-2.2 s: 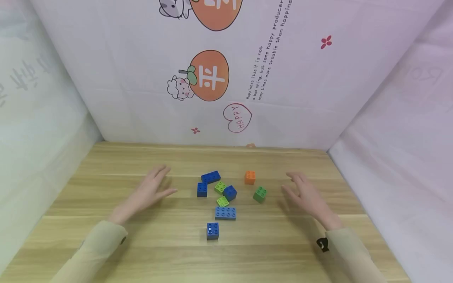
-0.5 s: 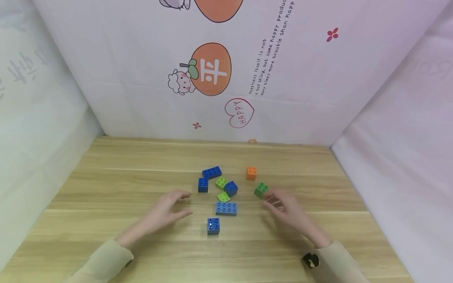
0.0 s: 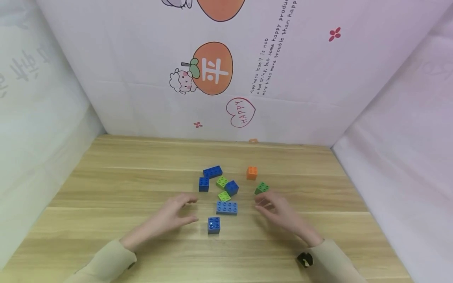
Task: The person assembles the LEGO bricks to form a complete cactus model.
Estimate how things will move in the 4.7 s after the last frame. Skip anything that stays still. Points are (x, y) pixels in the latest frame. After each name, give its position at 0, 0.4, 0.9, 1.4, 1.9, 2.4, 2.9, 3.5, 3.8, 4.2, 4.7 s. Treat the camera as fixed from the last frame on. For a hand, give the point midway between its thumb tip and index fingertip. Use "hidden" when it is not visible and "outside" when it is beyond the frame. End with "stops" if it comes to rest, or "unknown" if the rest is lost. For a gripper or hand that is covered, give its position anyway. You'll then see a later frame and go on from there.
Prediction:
left hand: (202, 209) (208, 214) (214, 221) (216, 222) (217, 223) (218, 223) (217, 224) (217, 222) (217, 221) stops
right hand: (260, 205) (253, 208) (246, 208) (241, 208) (239, 209) (238, 209) (237, 209) (238, 208) (240, 208) stops

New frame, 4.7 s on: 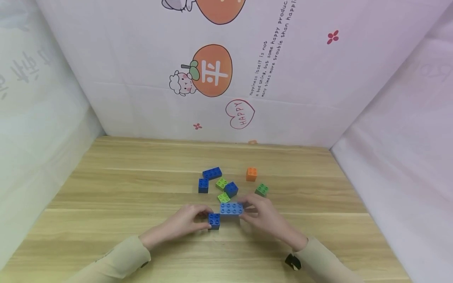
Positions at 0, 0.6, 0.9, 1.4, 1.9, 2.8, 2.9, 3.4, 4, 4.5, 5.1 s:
light blue long brick: (231, 208) (227, 212) (224, 214) (222, 215) stops
right hand: (242, 210) (238, 213) (236, 214) (234, 216) (233, 216) (232, 217) (231, 217) (227, 216) stops

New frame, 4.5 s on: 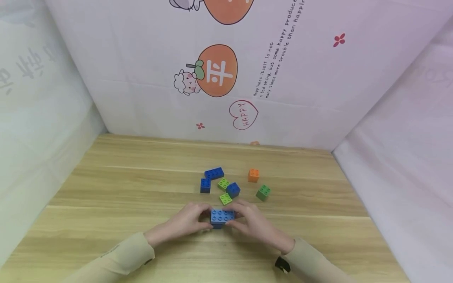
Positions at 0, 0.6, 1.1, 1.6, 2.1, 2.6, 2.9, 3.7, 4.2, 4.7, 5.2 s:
right hand: (228, 217) (228, 217) (228, 218) (228, 217) (228, 218) (229, 218) (229, 218) (232, 217) (238, 203) (238, 185) (235, 177)

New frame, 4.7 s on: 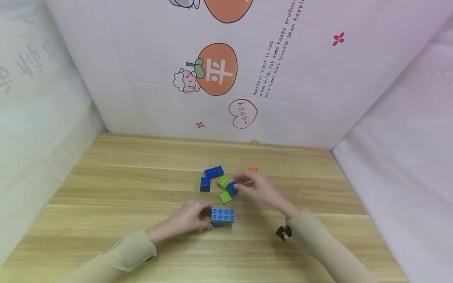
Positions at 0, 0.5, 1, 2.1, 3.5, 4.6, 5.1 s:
lime green square brick: (223, 182) (223, 182) (223, 182) (221, 184) (225, 175) (223, 196) (221, 208)
right hand: (238, 184) (234, 176) (231, 176) (226, 182) (230, 176) (228, 200) (224, 209)

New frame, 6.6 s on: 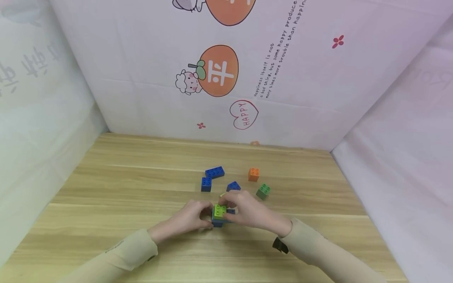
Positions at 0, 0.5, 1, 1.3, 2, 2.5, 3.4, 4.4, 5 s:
right hand: (225, 212) (224, 212) (223, 212) (223, 212) (223, 211) (224, 212) (232, 213) (234, 215) (235, 215)

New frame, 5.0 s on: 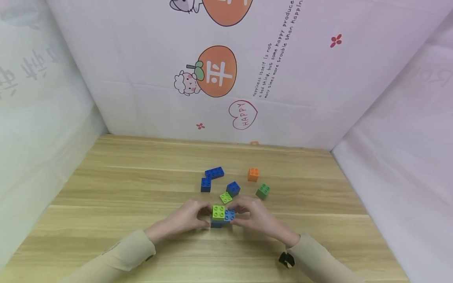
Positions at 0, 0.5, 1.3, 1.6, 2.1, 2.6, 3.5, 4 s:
left hand: (216, 220) (213, 215) (208, 187) (208, 175) (206, 166) (212, 169) (221, 171) (219, 170)

